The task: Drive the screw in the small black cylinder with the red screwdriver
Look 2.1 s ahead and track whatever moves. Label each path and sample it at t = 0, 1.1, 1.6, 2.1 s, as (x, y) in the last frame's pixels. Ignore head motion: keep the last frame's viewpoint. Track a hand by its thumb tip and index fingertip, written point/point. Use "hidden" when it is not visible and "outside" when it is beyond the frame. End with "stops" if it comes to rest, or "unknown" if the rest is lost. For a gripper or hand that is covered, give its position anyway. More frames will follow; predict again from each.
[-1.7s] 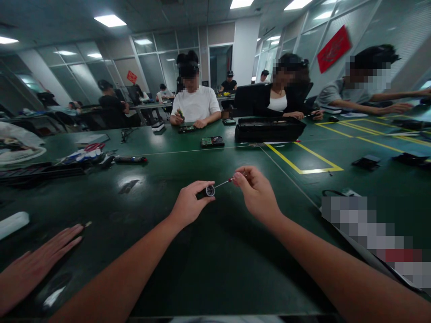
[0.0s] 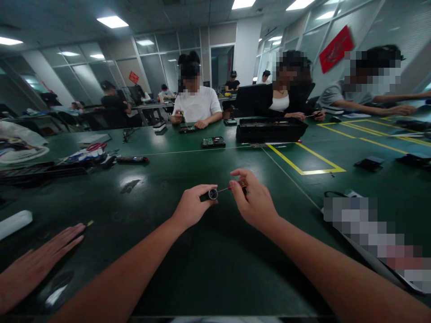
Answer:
small black cylinder with silver rim: (210, 195) (208, 193) (209, 194) (197, 179)
red screwdriver: (231, 188) (236, 181) (232, 185) (239, 177)
left hand: (216, 201)/(218, 186) (211, 197)/(216, 182) (211, 199)/(217, 184) (201, 180)/(202, 174)
right hand: (232, 183)/(229, 175) (240, 172)/(237, 177) (234, 178)/(232, 181) (238, 174)/(236, 172)

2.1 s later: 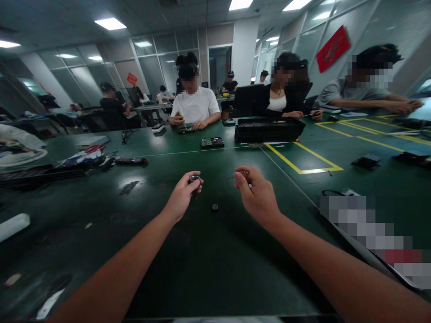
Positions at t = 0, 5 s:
small black cylinder with silver rim: (195, 179) (80, 209)
left hand: (200, 180)/(201, 174) (94, 201)/(95, 189)
right hand: (236, 174)/(234, 172) (228, 183)/(226, 179)

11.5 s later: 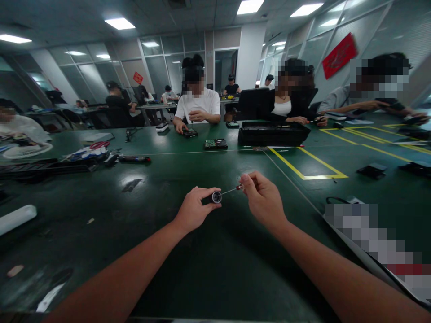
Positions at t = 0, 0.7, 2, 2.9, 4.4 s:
right hand: (242, 176)/(240, 186) (242, 176)/(243, 177) (244, 178)/(244, 183) (240, 180)/(239, 177) (239, 185)/(234, 184)

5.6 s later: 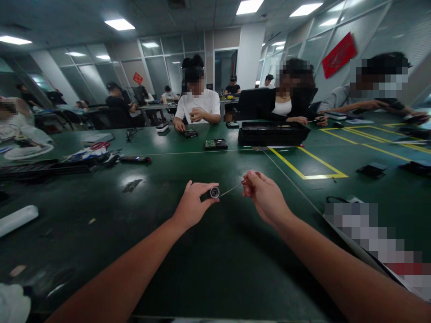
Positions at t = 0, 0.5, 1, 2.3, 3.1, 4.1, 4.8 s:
red screwdriver: (243, 182) (239, 183) (236, 186) (244, 183) (239, 185) (237, 187) (236, 188)
right hand: (247, 171)/(244, 180) (243, 175)/(240, 181) (238, 183)/(237, 183) (249, 172)/(244, 178) (243, 180)/(240, 182) (240, 181)/(238, 185) (239, 182)/(236, 185)

